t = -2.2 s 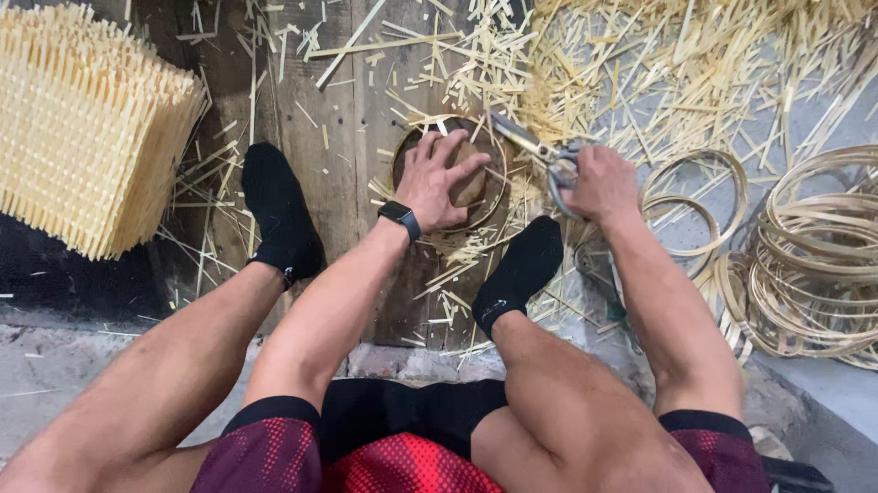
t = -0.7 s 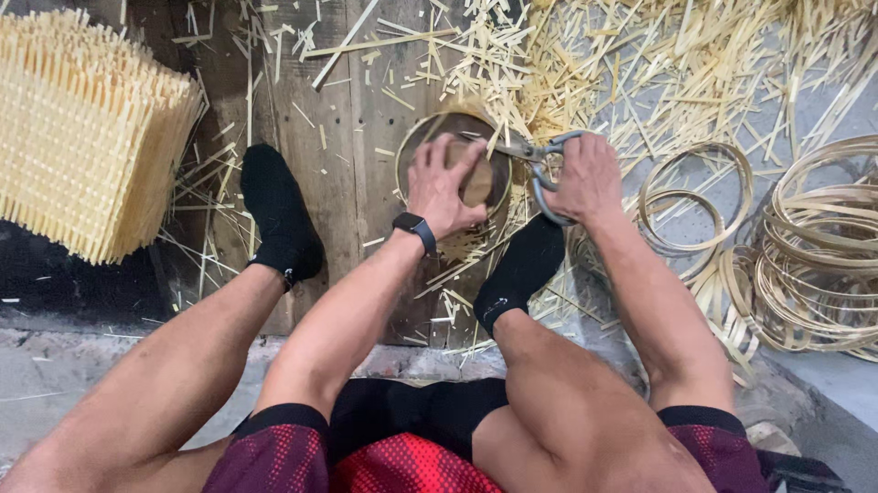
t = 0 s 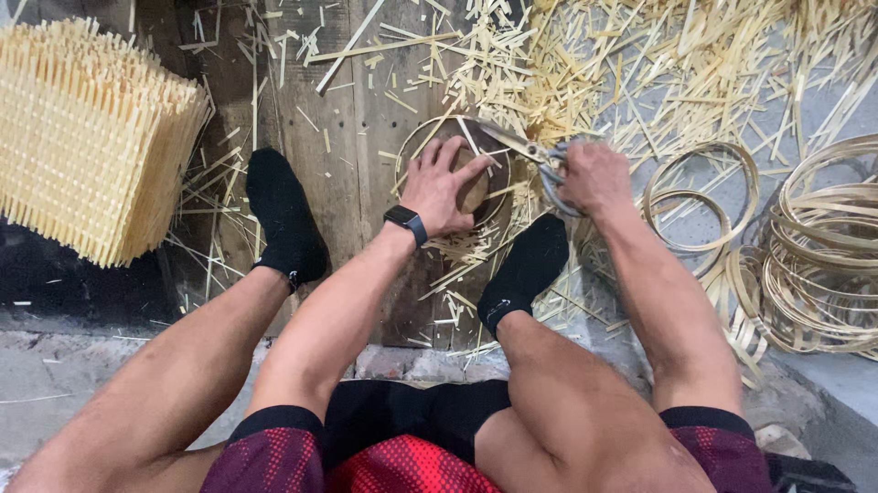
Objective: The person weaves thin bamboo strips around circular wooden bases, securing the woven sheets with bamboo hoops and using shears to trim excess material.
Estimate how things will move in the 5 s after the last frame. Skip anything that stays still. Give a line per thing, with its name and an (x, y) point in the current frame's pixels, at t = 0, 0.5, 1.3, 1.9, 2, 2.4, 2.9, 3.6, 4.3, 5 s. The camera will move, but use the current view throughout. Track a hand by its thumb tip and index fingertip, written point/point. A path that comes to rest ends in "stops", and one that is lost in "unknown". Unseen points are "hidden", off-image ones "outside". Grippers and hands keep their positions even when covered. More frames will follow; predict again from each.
large metal shears: (535, 151) (527, 150) (542, 142) (560, 138) (586, 121) (617, 100) stops
round wooden mold: (454, 174) (452, 181) (443, 180) (443, 183) (443, 183) (461, 177) (461, 177) (464, 194) (457, 175) (493, 175)
round woven bamboo tray: (454, 174) (453, 182) (446, 182) (445, 186) (445, 186) (448, 174) (462, 189) (462, 189) (461, 171) (480, 147)
left hand: (467, 223)/(488, 157) (444, 232)/(490, 184) (446, 233)/(479, 194) (468, 229)/(466, 215) (477, 211)/(473, 203) (444, 112)/(438, 109) (495, 141)/(488, 137) (419, 172)/(410, 168) (427, 197)/(429, 201) (452, 150)/(455, 123)
right hand: (558, 173)/(579, 166) (556, 171)/(571, 153) (567, 164)/(584, 167) (576, 159)/(596, 156) (583, 156)/(619, 146) (516, 171)/(524, 163) (509, 182)/(515, 187) (511, 189)/(520, 193) (503, 200)/(499, 205) (505, 197)/(522, 155)

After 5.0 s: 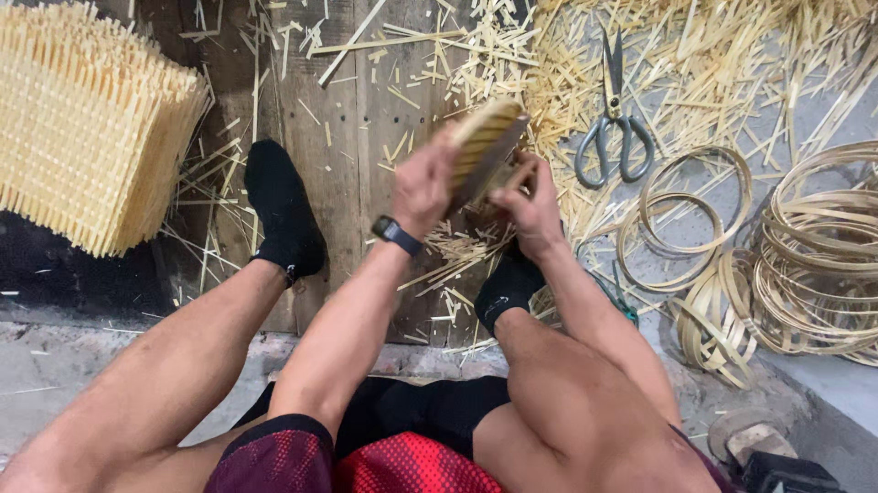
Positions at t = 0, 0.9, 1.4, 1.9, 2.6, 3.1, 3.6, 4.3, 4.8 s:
round wooden mold: (494, 164) (483, 171) (454, 147) (445, 145) (438, 133) (432, 129) (425, 131) hidden hidden
round woven bamboo tray: (476, 145) (403, 36) hidden hidden hidden hidden hidden hidden hidden
square woven bamboo sheet: hidden outside outside outside (7, 25) (54, 95) (91, 8) (453, 133) (460, 133)
left hand: (449, 148)/(451, 121) (385, 122)/(403, 103) unknown
right hand: (500, 195)/(516, 156) (511, 197)/(503, 190) (518, 183)/(496, 194) (511, 179)/(493, 186) (502, 182)/(488, 192) (491, 183)/(479, 193) (512, 169)/(495, 174) (518, 158)/(524, 153) (540, 155)/(549, 143)

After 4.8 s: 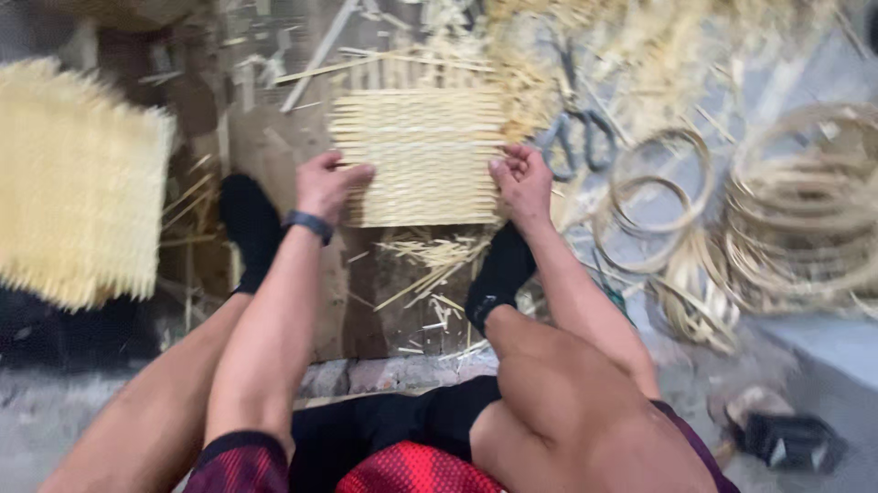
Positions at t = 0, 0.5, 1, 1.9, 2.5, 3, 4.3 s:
thin bamboo hoop: (658, 181) (667, 188) (622, 209) (462, 285) (442, 237) (431, 179) (414, 169)
left hand: (370, 170)/(355, 158) (335, 143)/(289, 124) (452, 116)/(468, 105) (421, 133)/(433, 205) (416, 142)/(418, 171) (367, 115)/(376, 146) (367, 156)/(359, 148)
right hand: (500, 163)/(507, 150) (622, 215)/(623, 211) (552, 213)/(552, 210) (445, 208)/(464, 204) (518, 159)/(498, 182) (525, 155)/(502, 166) (481, 153)/(486, 147)

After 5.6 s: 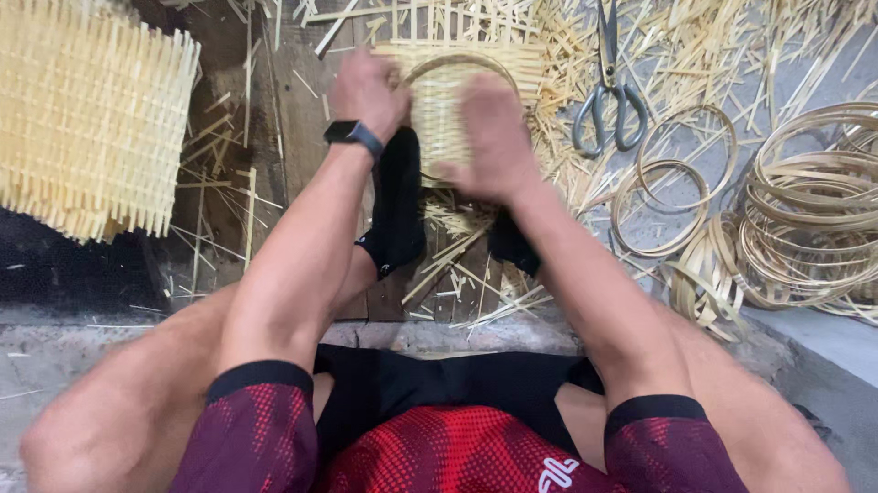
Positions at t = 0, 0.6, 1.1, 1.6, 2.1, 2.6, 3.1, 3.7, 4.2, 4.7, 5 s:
square woven bamboo sheet: (453, 112) (462, 105) (474, 118) (469, 123) (468, 111) (467, 98) (456, 115) (457, 134) (455, 126) (461, 119) (515, 94)
thin bamboo hoop: (460, 118) (461, 119) (467, 127) (466, 129) (464, 124) (463, 122) (455, 127) (455, 141) (453, 126) (455, 113) (489, 88)
left hand: (408, 91)/(398, 78) (456, 64)/(457, 55) (466, 70)/(464, 51) (459, 67)/(460, 57) (457, 63)/(458, 57) (456, 61)/(456, 58) (455, 62)/(453, 67) (446, 56)/(437, 83) (412, 55)/(409, 82) (436, 60)/(426, 65) (467, 143)/(464, 133)
right hand: (445, 166)/(467, 99) (420, 184)/(422, 127) (463, 187)/(460, 190) (456, 185)/(456, 174) (419, 191)/(431, 130) (436, 164)/(438, 127) (471, 60)/(469, 61) (487, 63)/(488, 107) (673, 91)/(687, 107) (731, 300)/(737, 290) (608, 215)/(611, 210)

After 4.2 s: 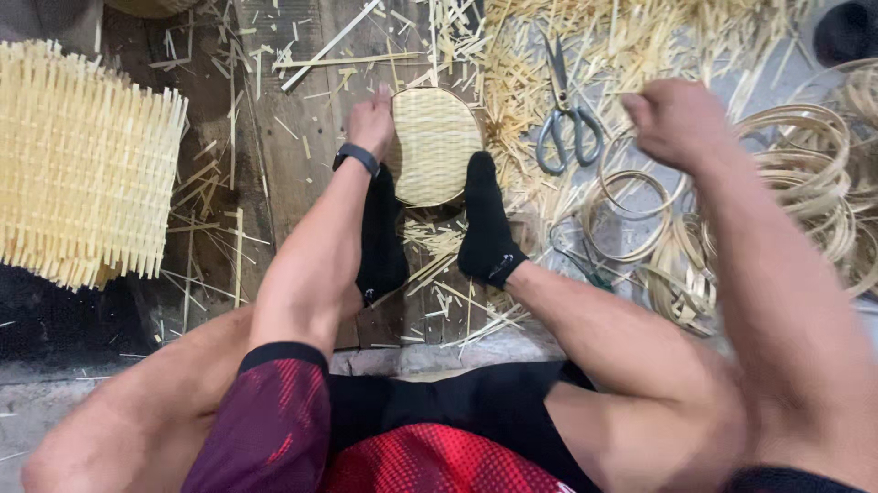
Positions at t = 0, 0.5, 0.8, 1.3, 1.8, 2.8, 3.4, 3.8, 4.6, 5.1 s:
large metal shears: (564, 101) (564, 101) (564, 101) (558, 110) (549, 134) (550, 160) (519, 175) (519, 158) (513, 150) (505, 149)
round wooden mold: hidden hidden (431, 94) (425, 139) (428, 142) (429, 153) (435, 159) (438, 159) (430, 157) (431, 160)
square woven bamboo sheet: (431, 147) (429, 135) (462, 107) (425, 139) (428, 139) (429, 151) (434, 155) (438, 156) (430, 157) (431, 160)
thin bamboo hoop: (431, 147) (429, 135) (454, 110) (425, 139) (428, 142) (429, 153) (435, 159) (438, 159) (430, 157) (431, 160)
left hand: (384, 84)/(384, 108) (406, 87)/(397, 92) (440, 162)/(435, 153) (445, 180)/(436, 107) (456, 163)/(431, 104) (467, 170)/(404, 121) (461, 180)/(419, 120) (461, 191)/(439, 122) (460, 199)/(449, 126) (447, 198)/(453, 128)
right hand: (629, 98)/(645, 111) (708, 291)/(713, 281) (585, 219)/(588, 213) (548, 166)/(575, 138) (508, 186)/(515, 189) (514, 188)/(511, 204) (520, 205)/(545, 191) (527, 181)/(546, 169) (527, 169)/(542, 165) (524, 170)/(535, 157)

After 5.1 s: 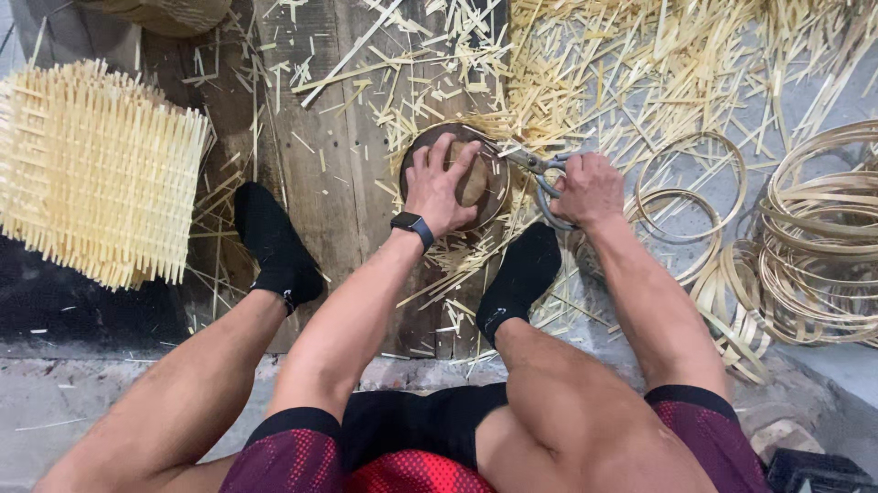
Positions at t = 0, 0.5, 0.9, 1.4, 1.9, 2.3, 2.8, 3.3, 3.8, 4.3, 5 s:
large metal shears: (535, 164) (538, 170) (554, 164) (539, 163) (528, 159) (537, 158) (549, 154) (529, 165) (528, 168) (571, 147) (599, 124)
round wooden mold: (454, 175) (452, 180) (451, 178) (450, 177) (451, 177) (450, 174) (452, 174) (443, 179) (449, 184) (452, 186) (464, 194)
square woven bamboo sheet: (454, 175) (452, 180) (452, 178) (451, 176) (451, 176) (450, 174) (451, 174) (442, 179) (448, 184) (451, 185) (465, 192)
thin bamboo hoop: (454, 175) (452, 180) (452, 178) (451, 176) (451, 176) (450, 174) (451, 174) (442, 179) (448, 184) (451, 185) (465, 192)
left hand: (470, 214)/(478, 144) (458, 219)/(486, 161) (470, 228)/(482, 153) (481, 219)/(471, 145) (481, 204)/(462, 119) (475, 191)/(436, 99) (486, 206)/(428, 140) (476, 217)/(465, 149) (459, 230)/(482, 168) (454, 233)/(490, 185) (477, 137)/(470, 137)
right hand: (559, 183)/(572, 170) (562, 186)/(578, 175) (573, 183)/(588, 183) (566, 181)/(576, 167) (563, 175)/(571, 163) (547, 184)/(574, 167) (560, 178)/(581, 166) (549, 184)/(571, 171) (545, 187)/(569, 170) (577, 174)/(598, 177) (511, 179)/(515, 178)

